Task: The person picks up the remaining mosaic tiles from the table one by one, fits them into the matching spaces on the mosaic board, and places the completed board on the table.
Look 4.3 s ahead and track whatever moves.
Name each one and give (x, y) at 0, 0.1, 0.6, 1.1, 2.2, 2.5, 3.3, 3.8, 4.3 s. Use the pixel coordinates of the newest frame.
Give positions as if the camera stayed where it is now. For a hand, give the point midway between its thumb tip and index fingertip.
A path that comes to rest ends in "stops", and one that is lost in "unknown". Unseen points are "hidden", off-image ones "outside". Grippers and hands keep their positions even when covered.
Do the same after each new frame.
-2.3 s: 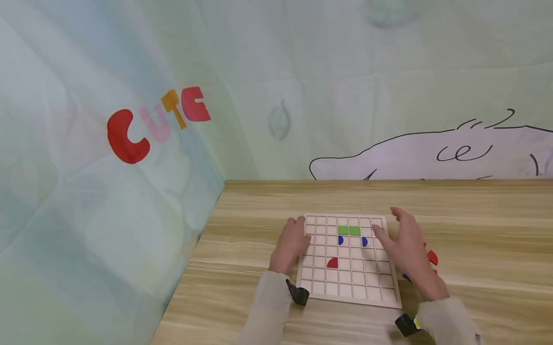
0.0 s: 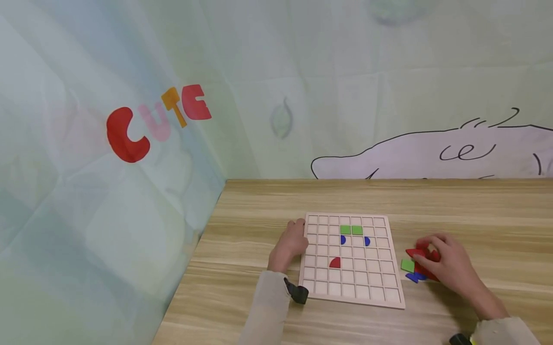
red quarter-circle tile: (415, 253) (415, 253) (414, 253) (414, 253) (399, 247) (391, 248) (363, 259) (353, 261) (339, 271)
right hand: (402, 250) (402, 251) (401, 252) (400, 252) (388, 249) (379, 250) (351, 259) (341, 262) (328, 272)

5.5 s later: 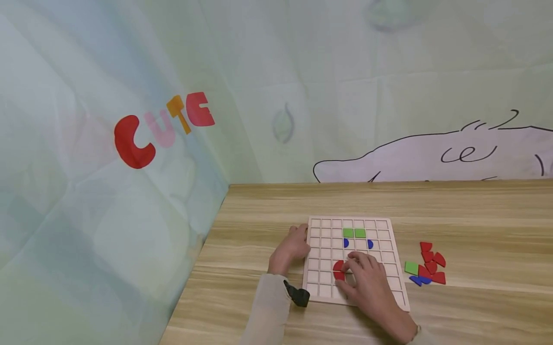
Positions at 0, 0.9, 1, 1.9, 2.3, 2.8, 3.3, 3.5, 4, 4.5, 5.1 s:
right hand: (327, 276) (329, 275) (328, 275) (347, 261) (366, 252) (390, 246) (404, 244) (407, 245) (414, 244) stops

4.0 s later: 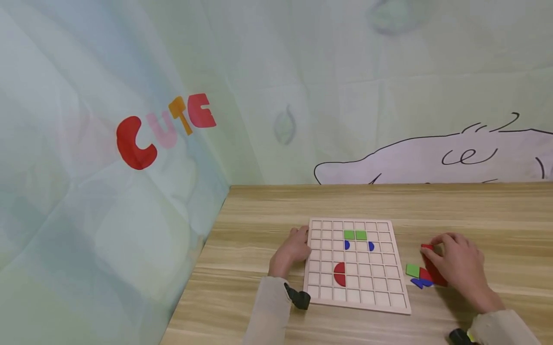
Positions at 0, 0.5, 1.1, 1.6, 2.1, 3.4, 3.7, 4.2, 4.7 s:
red quarter-circle tile: (427, 247) (427, 247) (426, 245) (427, 245) (420, 241) (380, 260) (371, 267) (357, 277) (352, 280)
right hand: (415, 246) (415, 247) (414, 247) (414, 246) (407, 244) (368, 261) (359, 268) (345, 278) (341, 280)

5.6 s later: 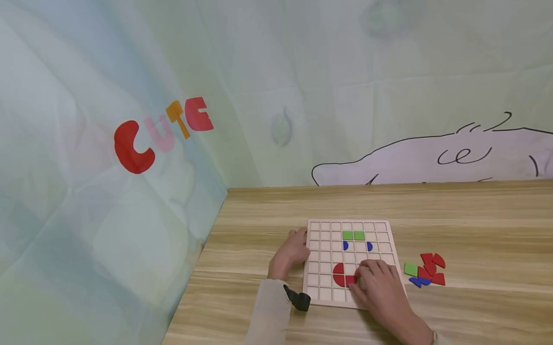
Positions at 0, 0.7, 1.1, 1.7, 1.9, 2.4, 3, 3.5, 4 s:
right hand: (341, 281) (343, 279) (346, 277) (357, 272) (361, 269) (373, 266) (396, 261) (408, 260) (414, 259)

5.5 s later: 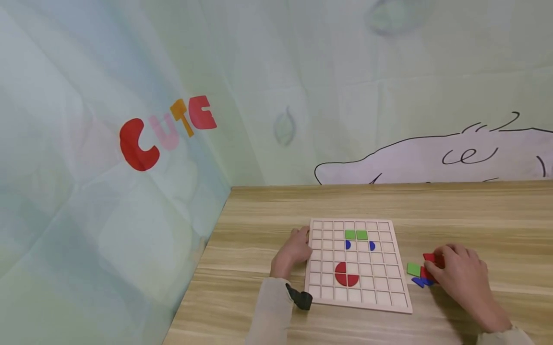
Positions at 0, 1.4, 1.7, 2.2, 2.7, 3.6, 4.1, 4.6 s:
red quarter-circle tile: (429, 257) (410, 246) (402, 247) (385, 253) (372, 262) (358, 268) (353, 267) (352, 268)
right hand: (418, 258) (399, 246) (391, 247) (374, 253) (360, 261) (346, 268) stops

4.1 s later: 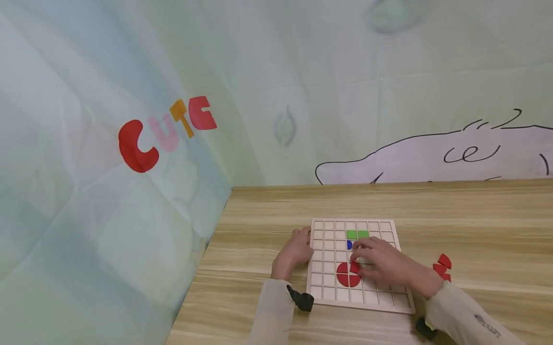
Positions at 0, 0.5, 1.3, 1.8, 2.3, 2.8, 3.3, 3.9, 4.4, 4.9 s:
right hand: (343, 265) (344, 267) (346, 263) (360, 260) (382, 253) (397, 253) (412, 262) (409, 281) stops

